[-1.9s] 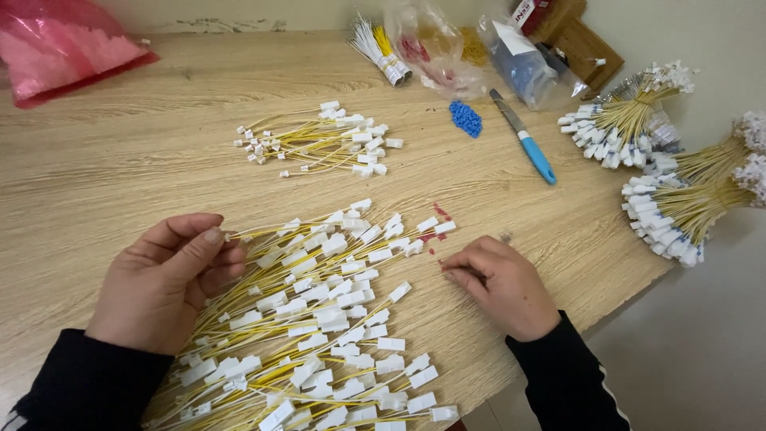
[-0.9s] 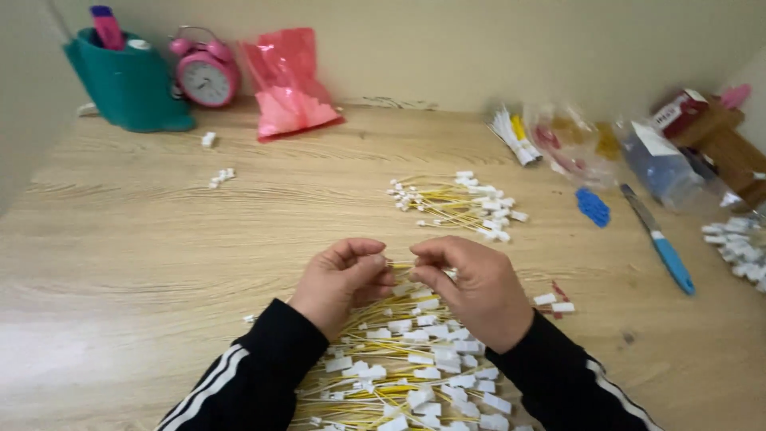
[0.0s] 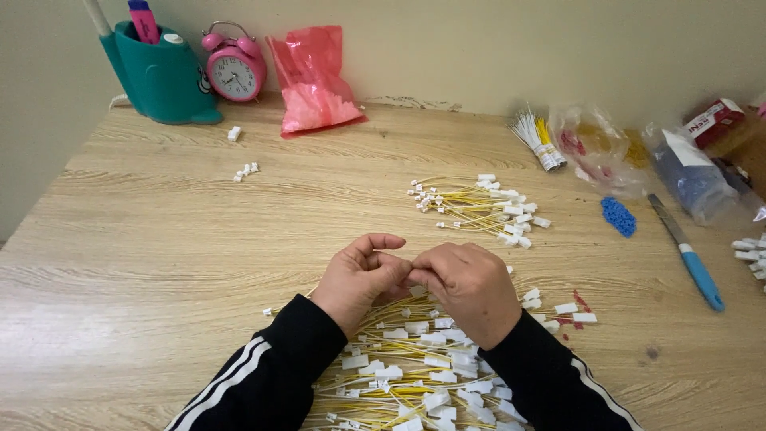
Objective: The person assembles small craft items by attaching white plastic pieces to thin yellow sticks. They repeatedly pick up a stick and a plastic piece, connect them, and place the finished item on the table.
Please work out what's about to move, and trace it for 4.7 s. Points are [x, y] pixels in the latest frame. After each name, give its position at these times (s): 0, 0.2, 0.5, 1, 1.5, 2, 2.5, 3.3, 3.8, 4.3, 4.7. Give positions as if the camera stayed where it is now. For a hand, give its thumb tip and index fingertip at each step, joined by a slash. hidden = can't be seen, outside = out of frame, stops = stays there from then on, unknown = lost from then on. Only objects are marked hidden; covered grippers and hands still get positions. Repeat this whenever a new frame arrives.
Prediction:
yellow and white wire with white connectors: [410, 268] [410, 265] [410, 264] [409, 262] [408, 259] [408, 262] [408, 263] [414, 262] [449, 208] hidden hidden
yellow and white wire with white connectors: hidden hidden hidden hidden hidden hidden hidden hidden [425, 267] [430, 266] [409, 259]
left hand: [409, 268]/[401, 246] [406, 264]/[399, 243] [404, 261]/[398, 242] [406, 260]/[401, 244] [401, 256]/[399, 241] [400, 257]/[396, 240] [403, 261]/[399, 242] [409, 260]/[404, 233] [388, 246]/[386, 217] [407, 270]/[409, 244] [395, 270]/[411, 242]
right hand: [410, 270]/[414, 264] [405, 266]/[410, 265] [414, 266]/[409, 264] [417, 262]/[406, 261] [417, 260]/[411, 257] [416, 263]/[411, 262] [417, 265]/[406, 263] [421, 264]/[413, 263] [451, 221]/[448, 212] [450, 273]/[452, 267] [422, 266]/[422, 263]

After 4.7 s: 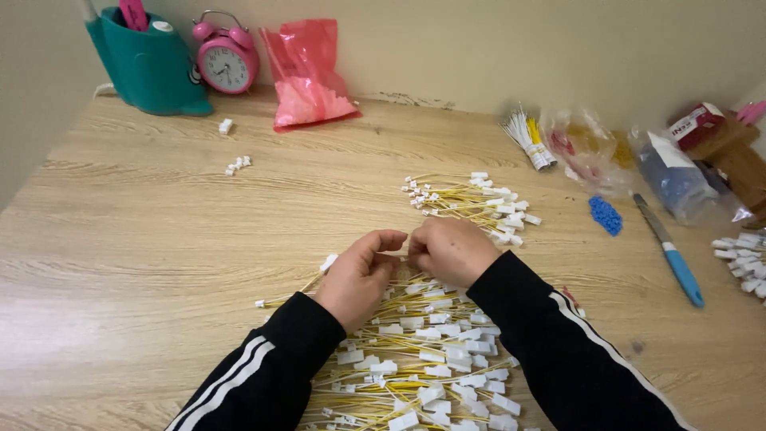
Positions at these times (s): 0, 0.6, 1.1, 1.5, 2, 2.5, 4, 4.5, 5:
yellow and white wire with white connectors: [405, 255] [404, 251] [437, 247] [438, 249] [438, 252] [414, 264] [403, 257] [403, 260] [424, 261]
tiny red plastic insert: hidden hidden [558, 332] [548, 348] hidden hidden hidden hidden hidden
left hand: [390, 266]/[406, 238] [397, 247]/[401, 240] [393, 253]/[396, 248] [391, 254]/[396, 248] [396, 258]/[401, 253] [396, 257]/[398, 245] [397, 259]/[395, 238] [397, 261]/[394, 236] [401, 261]/[399, 232]
right hand: [416, 262]/[417, 259] [408, 253]/[413, 247] [584, 342]/[579, 332] [552, 357]/[551, 354] [551, 351]/[556, 357] [432, 273]/[421, 266] [408, 258]/[405, 253] [407, 256]/[399, 255] [410, 265]/[407, 257]

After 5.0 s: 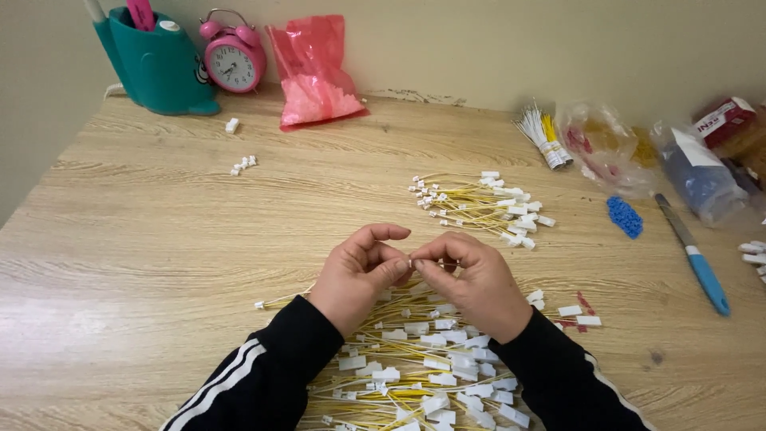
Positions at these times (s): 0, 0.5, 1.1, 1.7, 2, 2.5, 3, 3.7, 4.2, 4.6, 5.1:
yellow and white wire with white connectors: [431, 263] [451, 216] hidden hidden hidden hidden hidden hidden hidden hidden hidden
yellow and white wire with white connectors: hidden [412, 277] [408, 278] [434, 259] [451, 249] [460, 260] [470, 271] [436, 271] [438, 272] [435, 273] [421, 269]
left hand: [408, 263]/[406, 233] [400, 252]/[391, 213] [393, 257]/[396, 221] [370, 237]/[374, 208] [385, 237]/[402, 231] [395, 252]/[404, 243] [398, 271]/[405, 260] [391, 264]/[389, 253] [397, 267]/[393, 251] [399, 265]/[396, 251] [401, 263]/[412, 256]
right hand: [416, 267]/[413, 259] [446, 217]/[438, 216] [435, 272]/[432, 266] [495, 265]/[485, 254] [520, 259]/[513, 263] [531, 264]/[513, 266] [539, 266]/[518, 273] [584, 338]/[577, 340] [576, 358]/[579, 356] [551, 339]/[547, 355] [439, 265]/[441, 278]

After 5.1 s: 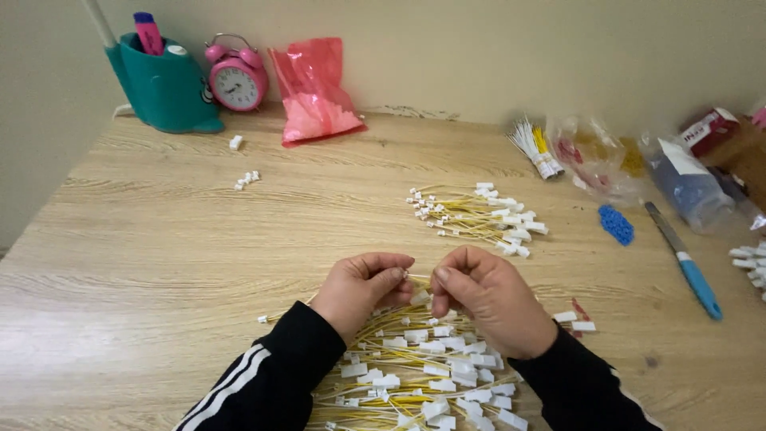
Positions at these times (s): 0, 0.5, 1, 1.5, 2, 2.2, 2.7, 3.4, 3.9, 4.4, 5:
yellow and white wire with white connectors: [420, 277] [409, 271] [407, 270] [402, 267] [403, 267] [402, 266] [402, 264] [405, 264] [407, 266] [406, 270] [412, 268]
left hand: [401, 272]/[411, 265] [397, 266]/[407, 262] [390, 262]/[398, 257] [390, 259]/[390, 250] [391, 260]/[390, 250] [393, 260]/[389, 249] [392, 260]/[390, 251] [394, 262]/[392, 249] [401, 266]/[397, 248] [404, 267]/[400, 248] [406, 267]/[403, 244]
right hand: [438, 272]/[440, 285] [429, 270]/[419, 259] [430, 273]/[424, 267] [437, 263]/[430, 260] [428, 267]/[423, 263] [416, 266]/[411, 257] [414, 276]/[409, 262] stops

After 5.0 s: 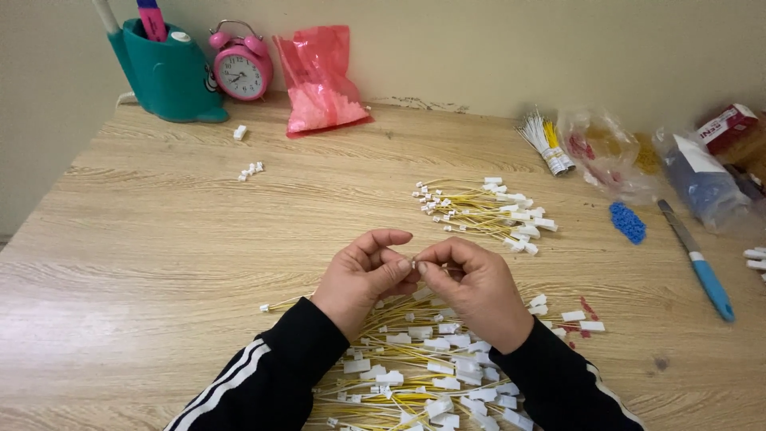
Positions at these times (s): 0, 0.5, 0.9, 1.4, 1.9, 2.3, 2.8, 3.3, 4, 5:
yellow and white wire with white connectors: [418, 265] [453, 209] hidden hidden hidden hidden hidden hidden hidden hidden
yellow and white wire with white connectors: hidden [429, 283] [429, 283] [426, 264] [444, 267] [449, 263] [447, 268] stops
left hand: [412, 263]/[409, 240] [395, 249]/[392, 218] [393, 251]/[391, 222] [387, 240]/[397, 232] [401, 253]/[410, 244] [411, 267]/[410, 255] [392, 259]/[393, 260] [391, 260]/[391, 260] [393, 264]/[391, 262] [400, 265]/[397, 262]
right hand: [419, 268]/[413, 260] [458, 210]/[450, 207] [447, 253]/[438, 246] [458, 261]/[460, 265] [481, 269]/[479, 275] [484, 268]/[482, 277] [577, 300]/[568, 292] [573, 350]/[573, 345] [592, 344]/[584, 346] [584, 348]/[577, 343]

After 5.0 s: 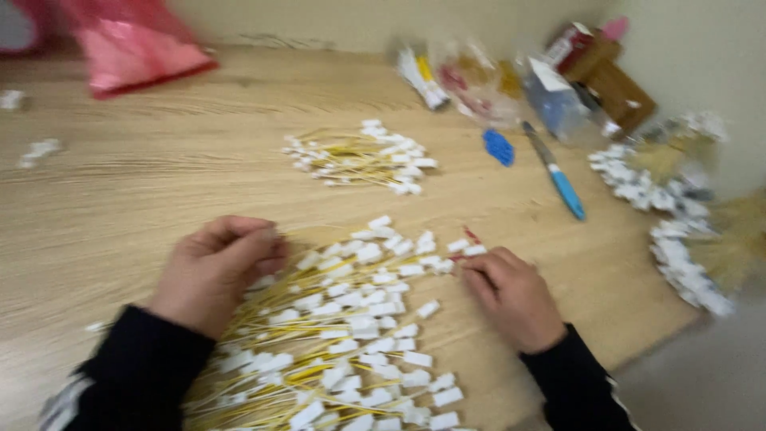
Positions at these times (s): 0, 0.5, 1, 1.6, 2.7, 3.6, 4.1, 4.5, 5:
yellow and white wire with white connectors: [328, 231] [287, 231] [277, 233] [273, 230] [275, 229] [281, 229] [281, 228] [316, 159] hidden
left hand: [271, 236]/[268, 232] [277, 234]/[271, 217] [278, 234]/[272, 216] [272, 230]/[265, 212] [273, 229]/[263, 209] [274, 232]/[267, 207] [281, 233]/[275, 204] [258, 215]/[249, 186] [253, 218]/[246, 189]
right hand: [468, 274]/[462, 271] [293, 233]/[295, 230] [278, 230]/[280, 230] [274, 231]/[274, 233] [281, 229]/[276, 227] [288, 232]/[276, 229] [279, 234]/[268, 227] [320, 158]/[312, 155] [335, 239]/[335, 234]

